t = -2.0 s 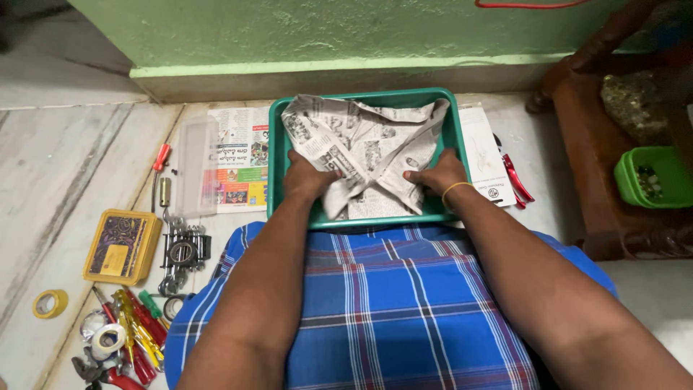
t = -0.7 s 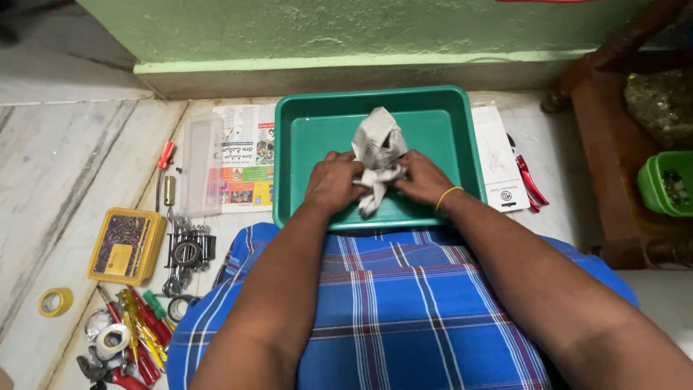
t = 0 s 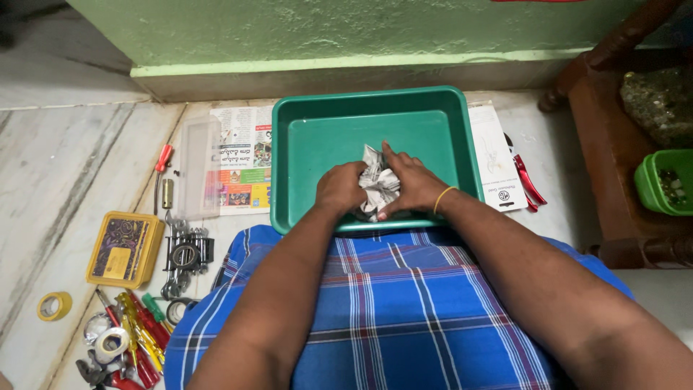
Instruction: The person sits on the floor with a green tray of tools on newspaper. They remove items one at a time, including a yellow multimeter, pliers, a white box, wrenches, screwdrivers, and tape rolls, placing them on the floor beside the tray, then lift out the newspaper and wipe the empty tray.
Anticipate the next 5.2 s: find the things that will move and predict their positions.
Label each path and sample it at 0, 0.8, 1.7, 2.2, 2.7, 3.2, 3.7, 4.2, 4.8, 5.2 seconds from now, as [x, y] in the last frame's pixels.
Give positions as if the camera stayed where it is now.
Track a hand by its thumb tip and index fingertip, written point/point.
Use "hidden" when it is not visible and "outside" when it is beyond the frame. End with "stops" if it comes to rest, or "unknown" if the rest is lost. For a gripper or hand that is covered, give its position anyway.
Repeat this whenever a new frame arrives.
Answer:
black-and-white newspaper sheet: [378, 182] [424, 158] [422, 174] [506, 126] [528, 121] [520, 122] [501, 110] [670, 168] [586, 258] [551, 264]
green plastic tray: [375, 159] [375, 159] [375, 159] [375, 159] [360, 151] [352, 147] [342, 142] [376, 169] [440, 280] [440, 278]
left hand: [359, 193]/[367, 170] [452, 206]/[433, 133] [410, 135]/[400, 158] [293, 124]/[257, 133] [282, 143]/[261, 136] [280, 139]/[263, 118] [270, 132]/[242, 117] [195, 165]/[211, 83] [310, 252]/[327, 149] [317, 255]/[336, 163]
right hand: [383, 222]/[387, 143] [428, 144]/[410, 139] [419, 184]/[405, 128] [493, 107]/[493, 107] [541, 92]/[527, 102] [529, 95]/[527, 97] [513, 93]/[499, 87] [651, 206]/outside [559, 282]/[570, 239] [554, 295]/[544, 262]

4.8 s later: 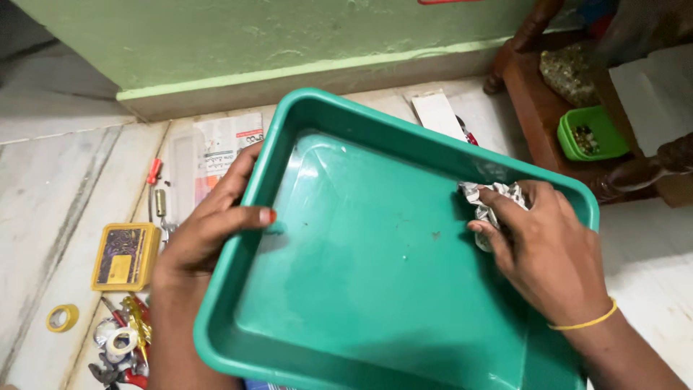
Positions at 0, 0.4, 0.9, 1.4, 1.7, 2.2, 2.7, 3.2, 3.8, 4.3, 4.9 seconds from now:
black-and-white newspaper sheet: [493, 207] [475, 221] [456, 243] [451, 249] [399, 317] [423, 221] [362, 151] [369, 162] [319, 301] [550, 212] [514, 134]
green plastic tray: [392, 249] [393, 246] [391, 243] [391, 247] [396, 246] [410, 247] [420, 254] [426, 259] [437, 248] [457, 268] [339, 123]
left hand: [263, 220]/[276, 142] [270, 223]/[287, 154] [274, 222]/[295, 141] [272, 217]/[293, 144] [270, 222]/[291, 141] [282, 224]/[303, 146] [288, 228]/[312, 151] [300, 224]/[322, 155] [302, 210]/[310, 149] [324, 224]/[335, 201] [304, 156]/[339, 64]
right hand: [476, 230]/[480, 194] [479, 245]/[471, 220] [468, 268]/[449, 235] [470, 280]/[443, 243] [421, 333]/[390, 309] [439, 255]/[415, 218] [358, 173]/[354, 149] [355, 189]/[347, 166] [333, 336]/[310, 320] [548, 227]/[532, 205] [527, 126]/[543, 117]

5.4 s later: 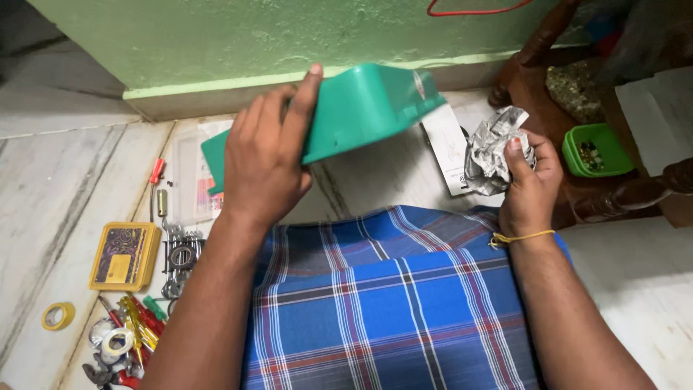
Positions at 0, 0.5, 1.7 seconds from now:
green plastic tray: [330, 119] [321, 87] [340, 159]
left hand: [283, 142]/[305, 63] [253, 139]/[224, 53] [261, 123]/[258, 119]

